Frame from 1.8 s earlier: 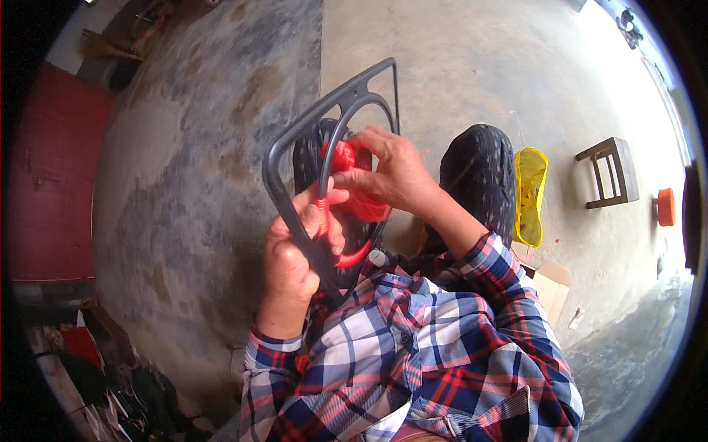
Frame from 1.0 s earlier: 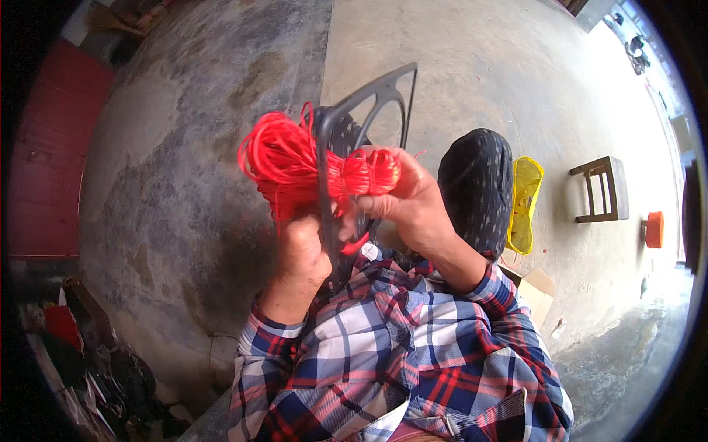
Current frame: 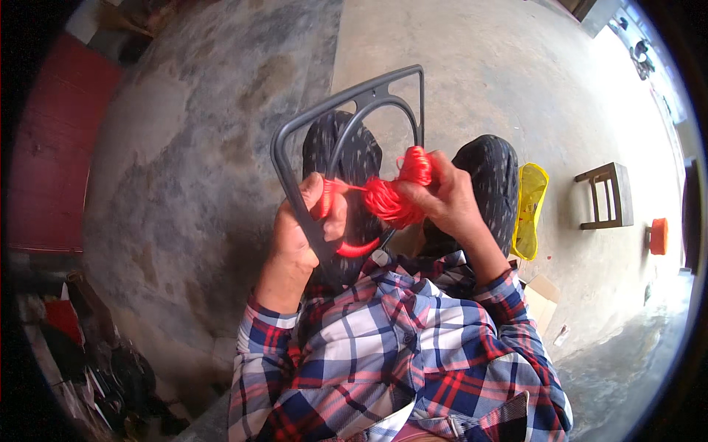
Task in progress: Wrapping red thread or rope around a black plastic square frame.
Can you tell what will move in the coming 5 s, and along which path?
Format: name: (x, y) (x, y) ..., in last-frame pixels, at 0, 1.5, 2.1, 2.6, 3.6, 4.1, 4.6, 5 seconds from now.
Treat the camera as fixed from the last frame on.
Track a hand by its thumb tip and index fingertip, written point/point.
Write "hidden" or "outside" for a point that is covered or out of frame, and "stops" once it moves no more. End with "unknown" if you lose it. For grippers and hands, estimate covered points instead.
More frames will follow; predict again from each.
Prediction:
black plastic square frame: (352, 171) (359, 174) (340, 170) (329, 176) (368, 167) (317, 176) (315, 175) (390, 175)
red thread bundle: (400, 193) (385, 135) (426, 201) (398, 197) (313, 181) (497, 161) (410, 210) (342, 154)
left hand: (308, 173)/(338, 189) (305, 186)/(341, 172) (292, 171)/(321, 185) (284, 189)/(317, 174) (323, 200)/(334, 178) (245, 210)/(280, 170) (268, 188)/(303, 177) (292, 195)/(363, 194)
right hand: (401, 186)/(417, 173) (433, 145)/(426, 105) (421, 178)/(418, 162) (391, 208)/(405, 190) (356, 223)/(347, 165) (532, 131)/(507, 120) (405, 220)/(419, 202) (366, 178)/(355, 148)

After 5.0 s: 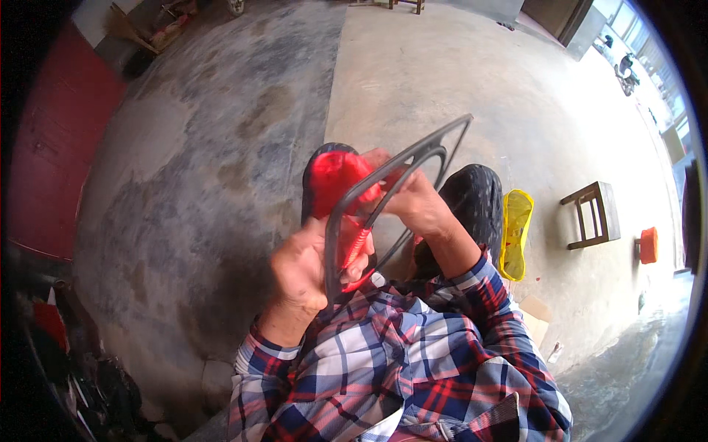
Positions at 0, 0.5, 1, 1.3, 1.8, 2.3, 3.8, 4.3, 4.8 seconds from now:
black plastic square frame: (385, 199) (356, 194) (476, 266) (473, 282) (445, 240) (407, 201) (333, 198) (323, 209) (375, 192)
red thread bundle: (340, 182) (311, 182) (297, 215) (297, 215) (321, 205) (327, 214) (505, 195) (420, 228) (334, 172)
left hand: (298, 214)/(360, 216) (318, 215)/(328, 203) (426, 305)/(444, 292) (433, 314)/(450, 301) (356, 249)/(400, 260) (312, 190)/(378, 208) (263, 193)/(305, 187) (284, 214)/(311, 232) (302, 209)/(353, 208)
right hand: (362, 202)/(353, 176) (370, 204)/(371, 180) (344, 170)/(343, 162) (340, 221)/(317, 200) (347, 198)/(345, 183) (412, 193)/(356, 164) (523, 144)/(491, 141) (409, 202)/(411, 192) (353, 194)/(346, 169)

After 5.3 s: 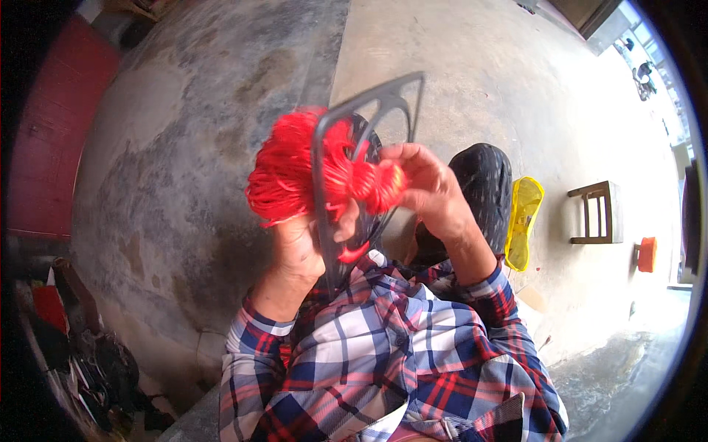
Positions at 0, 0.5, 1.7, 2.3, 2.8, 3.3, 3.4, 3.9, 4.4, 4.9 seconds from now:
black plastic square frame: (363, 171) (347, 175) (405, 178) (359, 174) (332, 171) (404, 177) (404, 175) (373, 166) (328, 170) (336, 174)
red thread bundle: (315, 171) (480, 137) (346, 172) (421, 128) (402, 211) (341, 170) (340, 178) (346, 161) (401, 199) (412, 205)
left hand: (300, 182)/(339, 169) (278, 189)/(322, 152) (327, 176)/(384, 186) (291, 181)/(338, 156) (286, 174)/(329, 181) (293, 168)/(382, 188) (295, 170)/(380, 185) (305, 171)/(340, 159) (280, 161)/(320, 164) (299, 167)/(327, 185)
right hand: (394, 201)/(386, 149) (543, 124)/(511, 98) (418, 183)/(397, 142) (491, 121)/(471, 87) (391, 199)/(404, 178) (412, 184)/(374, 130) (418, 184)/(374, 132) (399, 187)/(399, 137) (420, 186)/(424, 158) (441, 167)/(420, 152)

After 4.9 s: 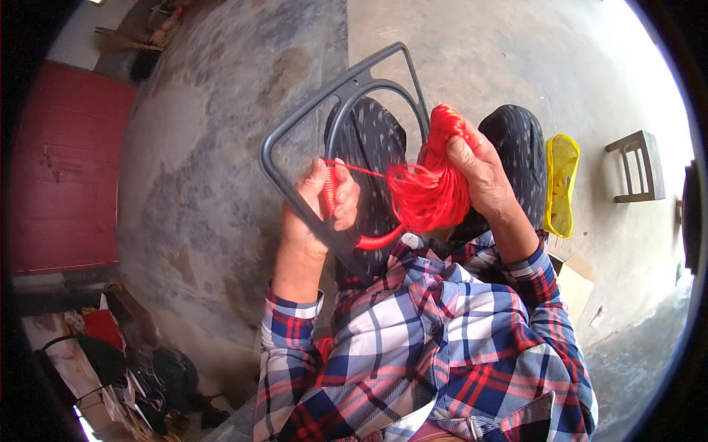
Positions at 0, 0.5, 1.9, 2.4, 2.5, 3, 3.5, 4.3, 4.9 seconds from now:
black plastic square frame: (348, 160) (356, 152) (365, 144) (378, 146) (370, 144) (331, 164) (323, 163) (368, 151) (338, 161)
red thread bundle: (431, 179) (405, 172) (451, 177) (399, 163) (403, 166) (510, 150) (438, 188) (331, 153) (524, 125)
left hand: (310, 159)/(340, 172) (320, 166)/(355, 176) (306, 168)/(337, 144) (356, 162)/(381, 150) (328, 165)/(363, 156) (275, 175)/(303, 181) (281, 184)/(303, 155) (304, 172)/(346, 152) (265, 182)/(303, 146)
right hand: (454, 133)/(431, 122) (399, 166)/(415, 140) (488, 146)/(471, 96) (397, 142)/(393, 121) (408, 140)/(393, 123) (532, 103)/(510, 103) (415, 177)/(427, 158) (401, 182)/(387, 129) (568, 91)/(536, 72)

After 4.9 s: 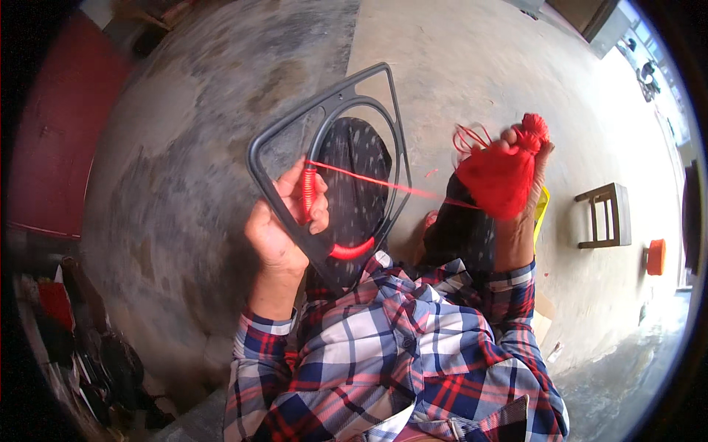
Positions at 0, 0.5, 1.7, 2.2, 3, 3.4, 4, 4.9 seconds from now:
black plastic square frame: (335, 177) (323, 179) (380, 169) (328, 179) (415, 182) (358, 170) (343, 171) (428, 181)
red thread bundle: (503, 169) (431, 222) (350, 177) (498, 185) (366, 173) (330, 168) (494, 179) (363, 178)
left hand: (263, 183)/(304, 157) (273, 183)/(306, 189) (340, 193)/(355, 173) (258, 186)/(294, 167) (319, 164)/(396, 189) (325, 188)/(349, 174) (273, 183)/(315, 158) (330, 165)/(404, 199)
right hand: (548, 143)/(521, 124) (416, 206)/(428, 198) (382, 215)/(391, 158) (511, 156)/(493, 159) (430, 185)/(387, 159) (381, 228)/(379, 168) (520, 148)/(490, 137) (429, 203)/(395, 157)

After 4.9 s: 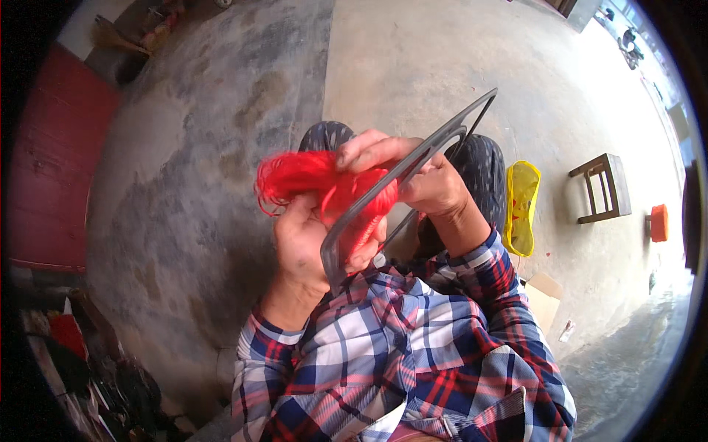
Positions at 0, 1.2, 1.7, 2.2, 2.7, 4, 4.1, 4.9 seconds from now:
black plastic square frame: (396, 180) (317, 180) (396, 177) (324, 174) stops
red thread bundle: (330, 186) (404, 197) (361, 191) (299, 165) (455, 144) (409, 192) (410, 191) (409, 200)
left hand: (299, 177)/(376, 200) (275, 188)/(314, 193) (300, 182)/(370, 190) (309, 197)/(318, 173) (264, 197)/(300, 167) (285, 189)/(306, 212) (285, 188)/(305, 211) (280, 183)/(310, 196)
right hand: (397, 202)/(357, 161) (394, 172)/(393, 170) (354, 134)/(333, 147) (366, 215)/(351, 164) (488, 115)/(457, 98) (424, 151)/(402, 154) (424, 150)/(402, 154) (421, 158)/(401, 163)

